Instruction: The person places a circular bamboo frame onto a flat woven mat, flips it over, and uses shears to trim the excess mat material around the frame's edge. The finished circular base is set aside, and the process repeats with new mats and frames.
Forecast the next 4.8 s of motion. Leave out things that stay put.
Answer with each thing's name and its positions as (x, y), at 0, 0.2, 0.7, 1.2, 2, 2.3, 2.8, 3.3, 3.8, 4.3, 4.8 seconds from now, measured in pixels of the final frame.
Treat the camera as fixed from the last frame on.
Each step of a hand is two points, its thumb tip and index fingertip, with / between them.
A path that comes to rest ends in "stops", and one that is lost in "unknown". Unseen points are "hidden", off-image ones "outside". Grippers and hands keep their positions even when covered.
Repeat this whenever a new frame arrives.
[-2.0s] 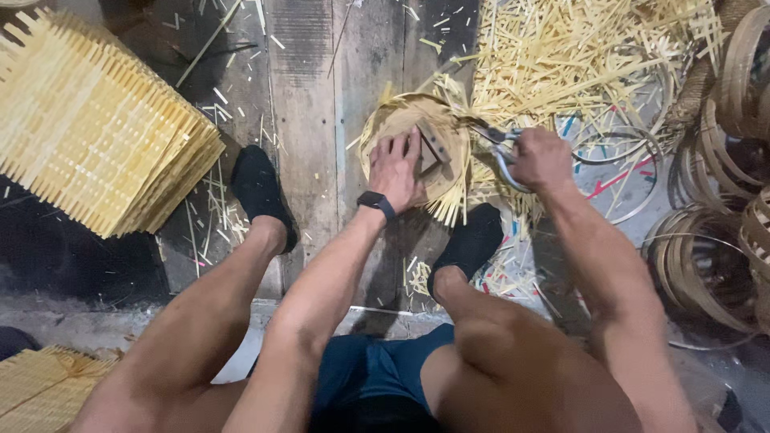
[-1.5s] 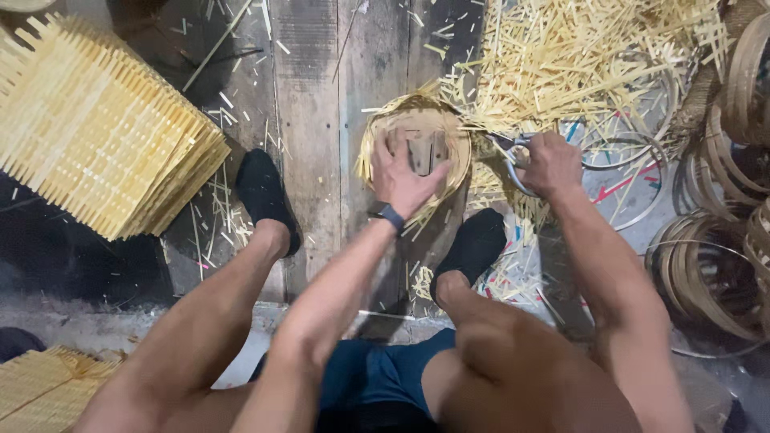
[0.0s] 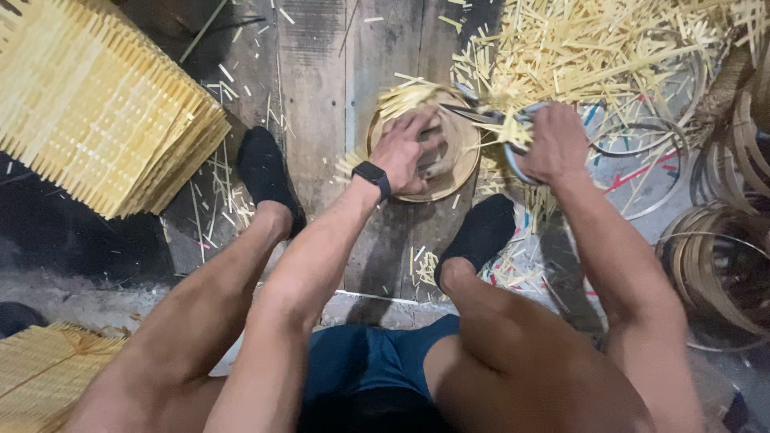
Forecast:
large metal shears: (503, 124) (504, 126) (499, 135) (501, 138) (496, 124) (481, 112) (494, 124) (519, 103) (569, 189) (595, 33) (557, 100)
round woven bamboo tray: (423, 144) (418, 146) (415, 145) (419, 147) (408, 144) (420, 143) (416, 150) (413, 154) (419, 153) (419, 153) (431, 155)
round wooden mold with handle: (423, 146) (419, 146) (416, 145) (420, 147) (410, 145) (422, 145) (417, 153) (414, 156) (420, 157) (420, 157) (428, 162)
left hand: (421, 189)/(444, 138) (425, 184)/(437, 135) (426, 164)/(392, 105) (421, 178)/(417, 108) (420, 175)/(411, 110) (438, 177)/(407, 107) (409, 196)/(434, 121) (396, 194)/(444, 134) (420, 193)/(443, 129) (451, 34)/(390, 34) (426, 112)/(418, 92)
right hand: (506, 145)/(545, 124) (508, 145)/(530, 127) (506, 159)/(540, 134) (521, 143)/(538, 133) (511, 139)/(529, 130) (505, 125)/(521, 113) (506, 134)/(528, 127) (522, 107)/(527, 95) (561, 196)/(566, 197) (600, 33)/(598, 40) (480, 156)/(489, 148)

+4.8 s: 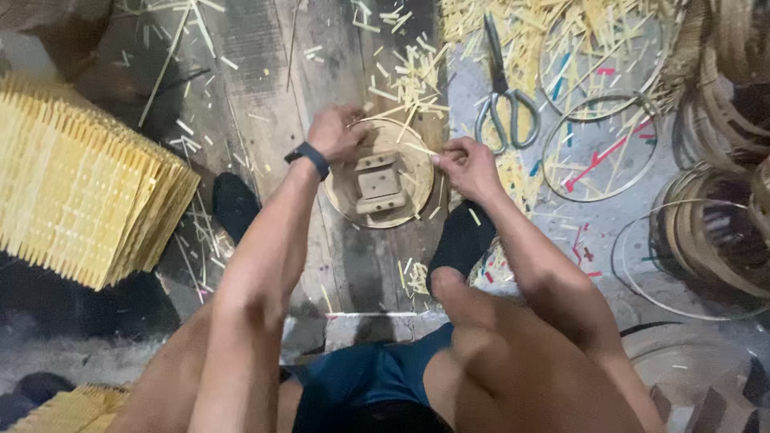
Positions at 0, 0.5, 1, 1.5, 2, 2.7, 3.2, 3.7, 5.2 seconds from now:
round woven bamboo tray: (379, 173) (396, 180) (398, 179) (397, 166) (396, 159) (392, 153) (390, 156) (395, 145) hidden
round wooden mold with handle: (379, 180) (395, 188) (400, 184) (399, 164) (400, 157) (411, 160) (411, 159) (411, 158) (375, 147)
left hand: (373, 128)/(363, 108) (407, 129)/(403, 119) (356, 164)/(350, 160) (369, 191)/(379, 193) (377, 197)/(384, 188) (360, 186)/(355, 161) (381, 120)/(384, 112) (364, 109)/(369, 136) (279, 144)/(265, 134)
right hand: (440, 157)/(449, 146) (434, 161)/(444, 154) (448, 173)/(451, 170) (441, 184)/(435, 177) (438, 190)/(436, 187) (406, 184)/(454, 119) (392, 181)/(438, 130) (396, 186)/(439, 129) (426, 163)/(423, 167)

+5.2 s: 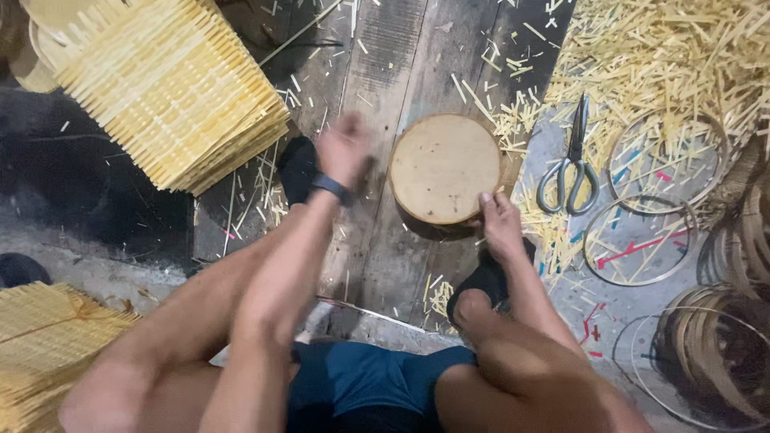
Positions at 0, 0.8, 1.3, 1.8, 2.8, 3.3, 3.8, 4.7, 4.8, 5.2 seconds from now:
woven bamboo mat: (166, 87) (162, 81) (127, 86) (454, 163) stops
thin bamboo hoop: (639, 241) (639, 241) (639, 241) (639, 241) (660, 236) (601, 192) (471, 335) (420, 224) (423, 226) (429, 178)
left hand: (366, 132)/(356, 119) (205, 146)/(172, 121) (147, 83)/(146, 61) (419, 220)/(429, 212) (375, 142)/(343, 116) (460, 113)/(486, 94) (416, 167)/(449, 183) (379, 116)/(380, 136) (387, 117)/(374, 145) (363, 91)/(352, 123)
right hand: (485, 198)/(478, 202) (517, 214)/(514, 206) (519, 213)/(516, 207) (497, 192)/(498, 183) (598, 230)/(609, 234) (647, 274)/(639, 268) (470, 193)/(488, 181) (558, 152)/(520, 168) (531, 158)/(506, 179) (565, 139)/(540, 181)

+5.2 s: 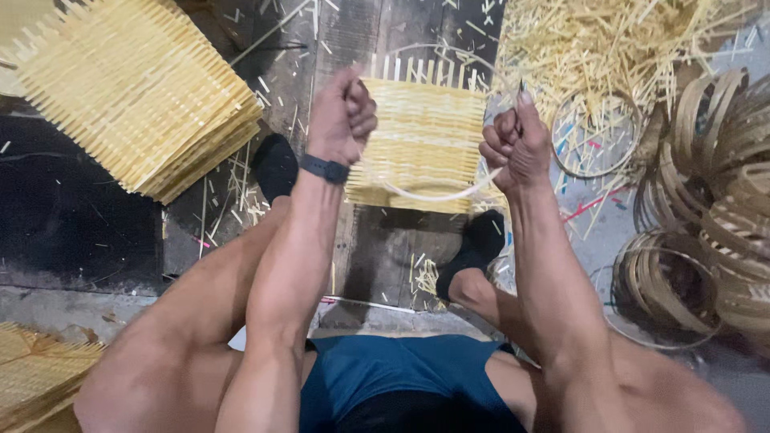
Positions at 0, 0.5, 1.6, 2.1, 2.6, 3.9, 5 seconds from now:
woven bamboo mat: (416, 141) (416, 141) (416, 141) (416, 141) (435, 143) (432, 153) (489, 95)
thin bamboo hoop: (433, 123) (422, 143) (430, 156) (428, 159) (441, 140) (439, 151) (505, 101)
left hand: (357, 68)/(348, 97) (365, 133)/(360, 128) (377, 147)/(371, 142) (374, 146)/(367, 140) (436, 93)/(434, 87) (436, 93)/(426, 104) (468, 116)/(460, 87)
right hand: (526, 94)/(511, 133) (475, 141)/(478, 135) (479, 147)/(484, 146) (475, 157)/(490, 145) (396, 197)/(406, 154) (455, 83)/(453, 91) (579, 162)/(592, 141)

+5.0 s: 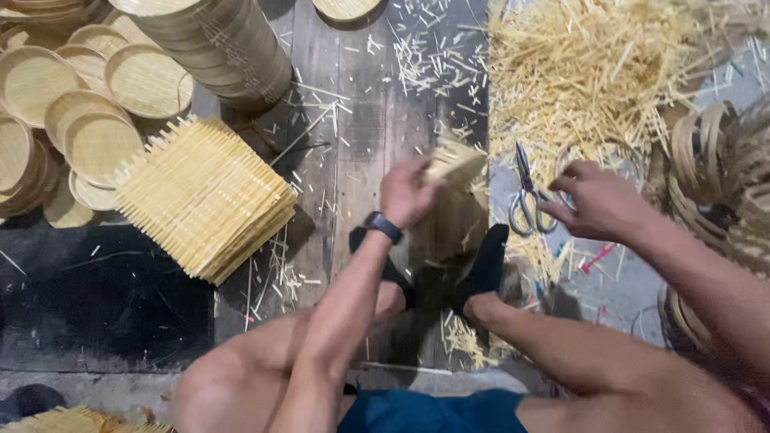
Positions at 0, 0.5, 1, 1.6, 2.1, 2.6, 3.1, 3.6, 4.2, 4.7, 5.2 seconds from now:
large metal shears: (527, 190) (527, 190) (527, 190) (527, 190) (521, 213) (520, 237) (473, 232) (503, 225) (491, 226) (492, 219) (492, 219)
round wooden mold with handle: (450, 174) (428, 216) (431, 212) (441, 212) (439, 216) (430, 208) (429, 220) (440, 226) (439, 231) (436, 218) (435, 225)
woven bamboo mat: (454, 164) (430, 217) (433, 213) (442, 213) (438, 214) (430, 207) (428, 222) (439, 226) (439, 231) (434, 218) (435, 224)
thin bamboo hoop: (454, 166) (430, 218) (433, 213) (442, 214) (439, 216) (430, 208) (428, 221) (439, 225) (439, 231) (434, 217) (435, 223)
left hand: (440, 182)/(428, 160) (406, 249)/(406, 244) (384, 217)/(386, 210) (416, 211)/(399, 196) (448, 245)/(433, 193) (455, 228)/(408, 192) (432, 242)/(424, 200) (466, 240)/(447, 207) (453, 260)/(456, 221) (455, 241)/(438, 200) (449, 249)/(442, 200)
right hand: (539, 209)/(549, 191) (424, 242)/(439, 187) (420, 236)/(413, 194) (439, 218)/(447, 188) (513, 241)/(535, 224) (505, 264)/(520, 259) (464, 233)/(471, 246) (501, 242)/(523, 228) (503, 237)/(516, 233) (501, 231)/(514, 225) (491, 235)/(516, 226)

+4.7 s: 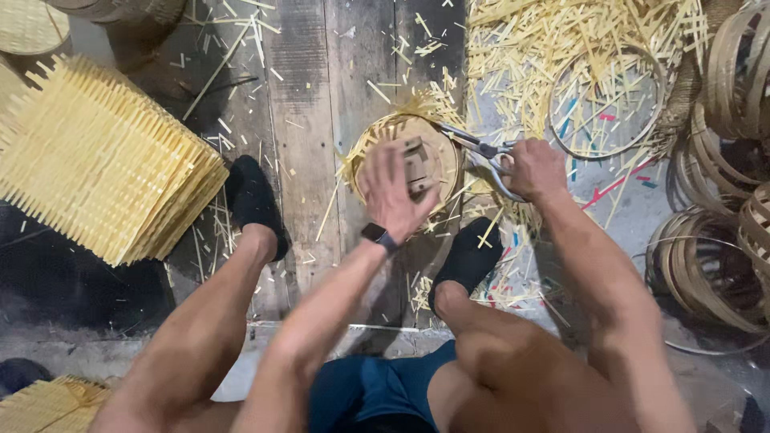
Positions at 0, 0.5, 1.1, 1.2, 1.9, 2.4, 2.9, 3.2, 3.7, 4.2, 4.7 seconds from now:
large metal shears: (487, 152) (486, 153) (470, 145) (470, 147) (473, 157) (460, 150) (468, 154) (471, 151) (461, 149) (533, 136) (524, 137)
round wooden mold with handle: (409, 166) (409, 173) (411, 176) (406, 175) (408, 181) (406, 184) (402, 177) (409, 179) (407, 182) (411, 184) (422, 196)
woven bamboo mat: (407, 165) (409, 170) (411, 175) (406, 174) (408, 180) (406, 183) (402, 177) (409, 180) (407, 182) (412, 182) (424, 194)
thin bamboo hoop: (407, 165) (409, 170) (411, 175) (406, 174) (408, 180) (406, 183) (402, 177) (409, 180) (407, 182) (412, 182) (424, 194)
left hand: (435, 191)/(409, 144) (429, 199)/(416, 141) (414, 214)/(430, 153) (410, 215)/(427, 155) (432, 210)/(430, 175) (414, 223)/(431, 193) (424, 205)/(398, 147) (416, 214)/(420, 153) (402, 205)/(433, 167) (399, 140)/(394, 133) (427, 143)/(424, 139)
right hand: (500, 164)/(518, 153) (486, 171)/(519, 155) (478, 160)/(507, 146) (481, 161)/(504, 151) (479, 172)/(508, 154) (473, 166)/(494, 149) (483, 166)/(499, 152) (485, 169)/(505, 146) (476, 165)/(500, 149) (515, 174)/(549, 156) (463, 175)/(468, 174)

